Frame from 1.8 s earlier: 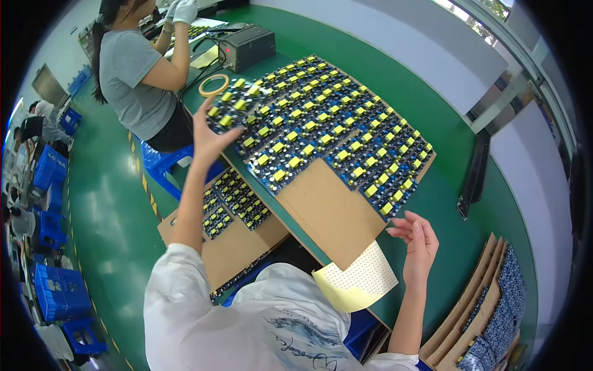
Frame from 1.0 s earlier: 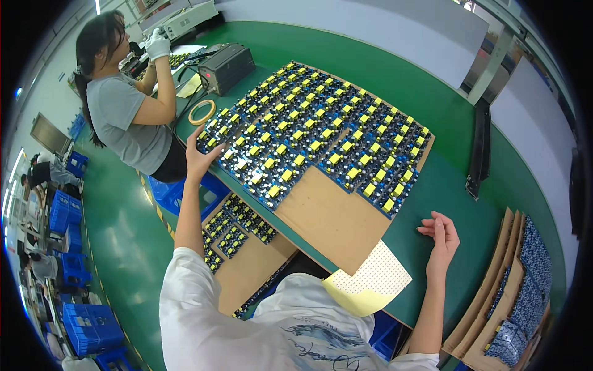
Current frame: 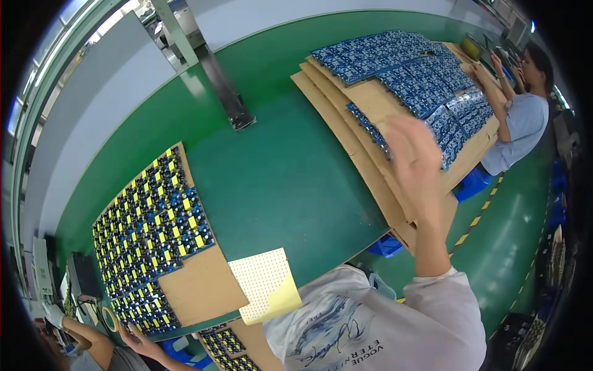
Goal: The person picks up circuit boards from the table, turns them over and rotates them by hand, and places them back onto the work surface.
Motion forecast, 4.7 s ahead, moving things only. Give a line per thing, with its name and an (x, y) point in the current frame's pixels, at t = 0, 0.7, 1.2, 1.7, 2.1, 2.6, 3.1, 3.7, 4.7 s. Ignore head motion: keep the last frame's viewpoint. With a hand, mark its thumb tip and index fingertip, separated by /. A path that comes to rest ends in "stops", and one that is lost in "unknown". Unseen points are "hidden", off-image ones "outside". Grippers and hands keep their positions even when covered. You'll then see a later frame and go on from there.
blue circuit board panel with yellow transformers: (448, 135) (428, 129) (408, 123) (215, 267) (176, 206) (189, 203) (197, 198) (204, 219) (209, 219)
left hand: (128, 328)/(118, 325) (139, 302)/(133, 300) (158, 291)/(142, 286) (256, 300)/(163, 259) (174, 227)/(158, 201) (175, 227)/(178, 201) (174, 226)/(188, 201) (177, 229)/(186, 210) (188, 225)/(201, 208)
right hand: (392, 138)/(393, 123) (444, 134)/(454, 119) (488, 138)/(478, 106) (261, 203)/(231, 211) (239, 157)/(216, 149) (232, 183)/(223, 162) (239, 175)/(231, 157) (255, 170)/(248, 149) outside

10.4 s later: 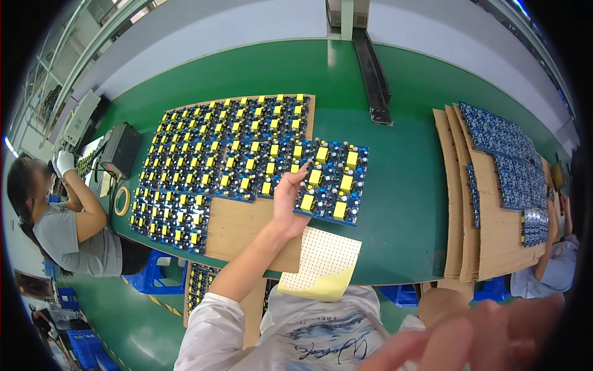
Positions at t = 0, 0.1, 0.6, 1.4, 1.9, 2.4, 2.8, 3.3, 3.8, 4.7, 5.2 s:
blue circuit board panel with yellow transformers: (332, 181) (331, 179) (323, 173) (330, 190) (342, 136) (329, 143) (329, 144) (332, 146) (331, 146) (333, 151) (337, 156)
left hand: (302, 171)/(323, 161) (302, 170)/(324, 162) (290, 166)/(314, 158) (300, 162)/(319, 156) (310, 139)/(308, 120) (287, 144)/(286, 127) (290, 146)/(287, 126) (290, 152)/(288, 123) (293, 152)/(290, 127) (269, 155)/(286, 122) (271, 150)/(304, 126)

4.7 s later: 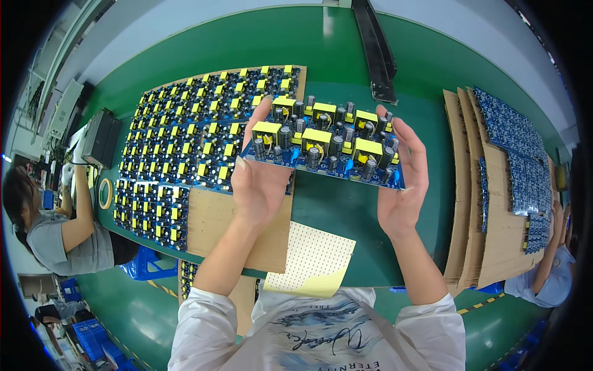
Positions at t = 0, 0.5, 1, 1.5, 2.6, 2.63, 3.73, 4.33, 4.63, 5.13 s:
blue circuit board panel with yellow transformers: (323, 143) (329, 146) (324, 148) (329, 146) (342, 142) (342, 142) (340, 140) (327, 151) (331, 155) (331, 162)
left hand: (238, 152)/(267, 102) (245, 140)/(290, 105) (242, 137)/(288, 105) (241, 140)/(288, 111) (265, 158)/(285, 121) (266, 159)/(284, 122) (292, 185)/(270, 109) (246, 210)/(256, 99) (241, 197)/(263, 97) (226, 190)/(276, 104)
right hand: (411, 188)/(396, 118) (375, 190)/(401, 131) unknown

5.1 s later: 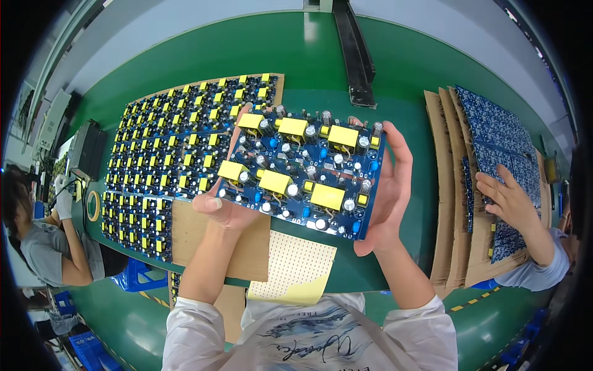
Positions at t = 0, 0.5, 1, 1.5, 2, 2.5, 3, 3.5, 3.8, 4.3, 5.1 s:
blue circuit board panel with yellow transformers: (301, 172) (296, 168) (295, 165) (296, 181) (296, 176) (304, 175) (306, 173) (309, 167) (315, 165) (319, 164) (329, 154)
left hand: (198, 204)/(250, 115) (205, 195)/(250, 115) (210, 194)/(246, 121) (214, 226)/(248, 117) (214, 205)/(249, 118) (219, 211)/(252, 106) (227, 225)/(254, 107) (236, 221)/(261, 110) (242, 218)/(261, 112) (248, 217)/(261, 112) (270, 218)/(265, 116)
right hand: (350, 263)/(385, 120) (341, 254)/(378, 127) (343, 241)/(378, 122) (350, 274)/(387, 127) (384, 264)/(379, 127) (405, 263)/(386, 125) (407, 253)/(389, 126) (412, 234)/(391, 124) (418, 224)/(392, 122) (420, 223)/(394, 122) (432, 191)/(388, 126)

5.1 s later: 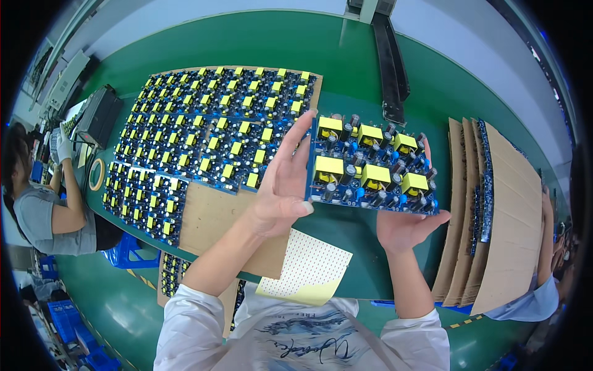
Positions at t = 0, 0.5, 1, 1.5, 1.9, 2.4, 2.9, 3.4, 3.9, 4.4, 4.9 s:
blue circuit board panel with yellow transformers: (372, 164) (363, 180) (352, 176) (349, 204) (346, 168) (314, 172) (338, 171) (342, 156) (340, 156) (341, 161) (342, 166)
left hand: (318, 217)/(313, 114) (346, 242)/(305, 118) (349, 242)/(297, 124) (360, 251)/(308, 153) (351, 211)/(299, 135) (286, 138)/(308, 134) (290, 125)/(325, 133) (273, 135)/(299, 126) (271, 134)/(298, 125) (267, 134)/(304, 128) (263, 134)/(309, 130)
right hand: (457, 212)/(420, 146) (429, 169)/(382, 139) (406, 160)/(365, 146) (370, 175)/(342, 156) (379, 166)/(353, 159) (413, 177)/(380, 157) (399, 166)/(379, 143) (410, 169)/(389, 143) (409, 173)/(389, 150) (414, 178)/(385, 150) (417, 181)/(386, 149)

